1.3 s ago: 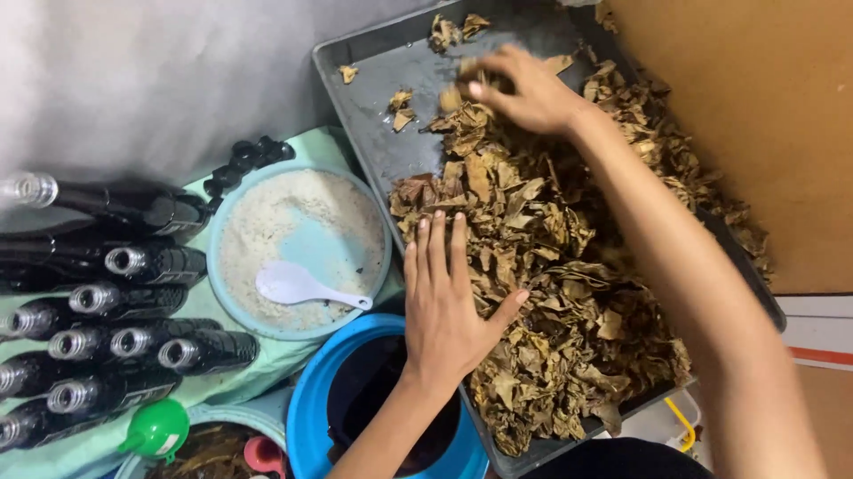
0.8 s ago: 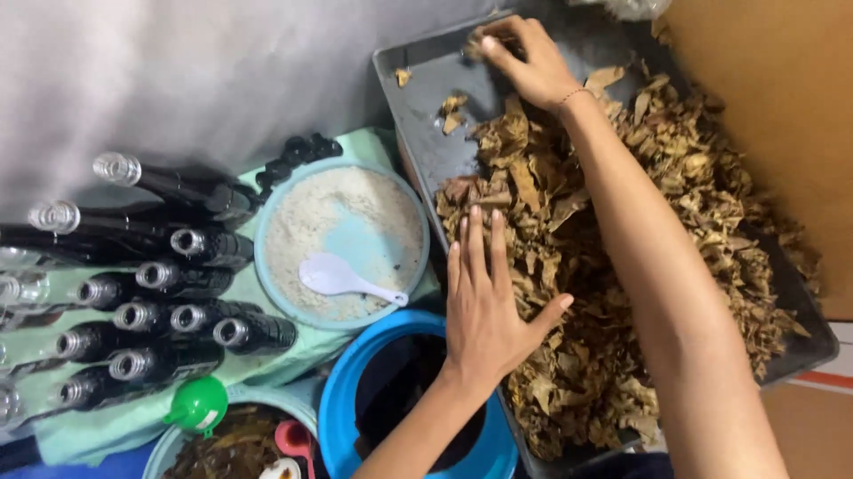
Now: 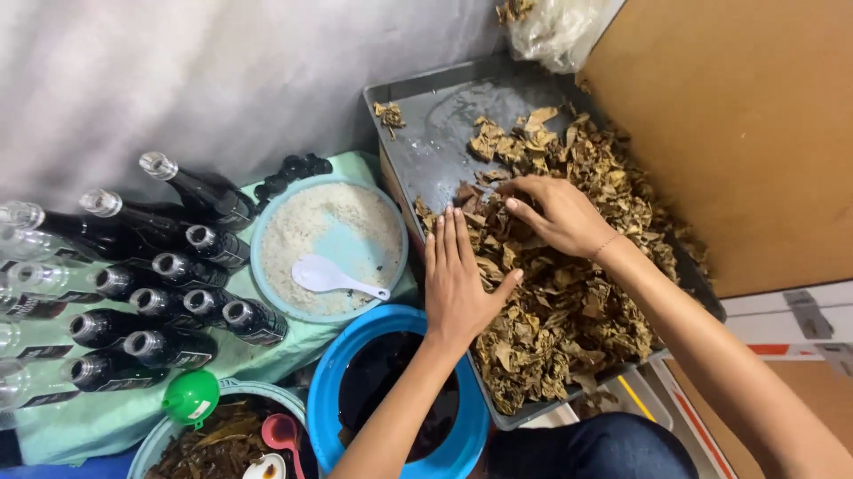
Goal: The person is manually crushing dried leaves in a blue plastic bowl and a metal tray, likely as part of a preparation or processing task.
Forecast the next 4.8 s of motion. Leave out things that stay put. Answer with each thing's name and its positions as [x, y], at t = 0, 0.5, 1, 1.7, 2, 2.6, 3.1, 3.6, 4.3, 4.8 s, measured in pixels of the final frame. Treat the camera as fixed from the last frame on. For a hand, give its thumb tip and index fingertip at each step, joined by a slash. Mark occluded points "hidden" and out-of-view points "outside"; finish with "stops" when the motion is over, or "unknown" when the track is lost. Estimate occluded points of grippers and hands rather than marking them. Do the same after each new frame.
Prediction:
handful of dried leaves: hidden hidden hidden hidden hidden [576, 255] [597, 257] [602, 255] [351, 411] outside
pile of dried tan leaves: [566, 259] [557, 254] [560, 253] [552, 246] [567, 251] [578, 234] [540, 231] stops
left hand: [525, 268]/[460, 209] [521, 267]/[456, 210] [521, 267]/[458, 210] [526, 269]/[471, 217] [555, 297]/[533, 227] [550, 280]/[572, 232] [586, 283]/[592, 252] [577, 265]/[591, 248] [308, 442]/[335, 402] outside
right hand: [511, 194]/[508, 193] [462, 121]/[470, 146] [428, 158]/[436, 163] [580, 262]/[624, 220] [564, 316]/[616, 243] [590, 281]/[602, 257] [602, 275]/[622, 251] [615, 279]/[620, 251] [362, 422]/[365, 395] outside

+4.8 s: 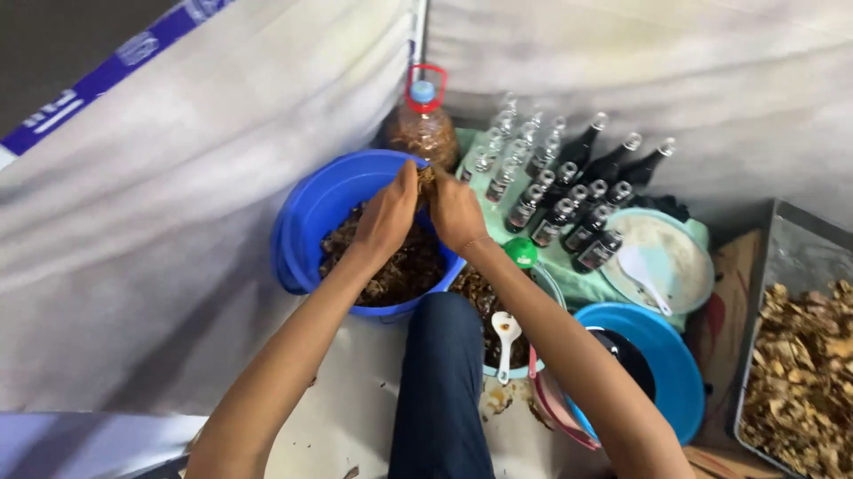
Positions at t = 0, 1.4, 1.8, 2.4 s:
handful of dried leaves: [426, 184] [396, 209] [382, 194] [386, 206]
left hand: [406, 194]/[410, 163] [381, 208]/[384, 200] [367, 195]/[372, 203] [371, 184]/[367, 208]
right hand: [433, 187]/[433, 175] [405, 206]/[405, 201] [391, 184]/[397, 203] [398, 204]/[404, 209]

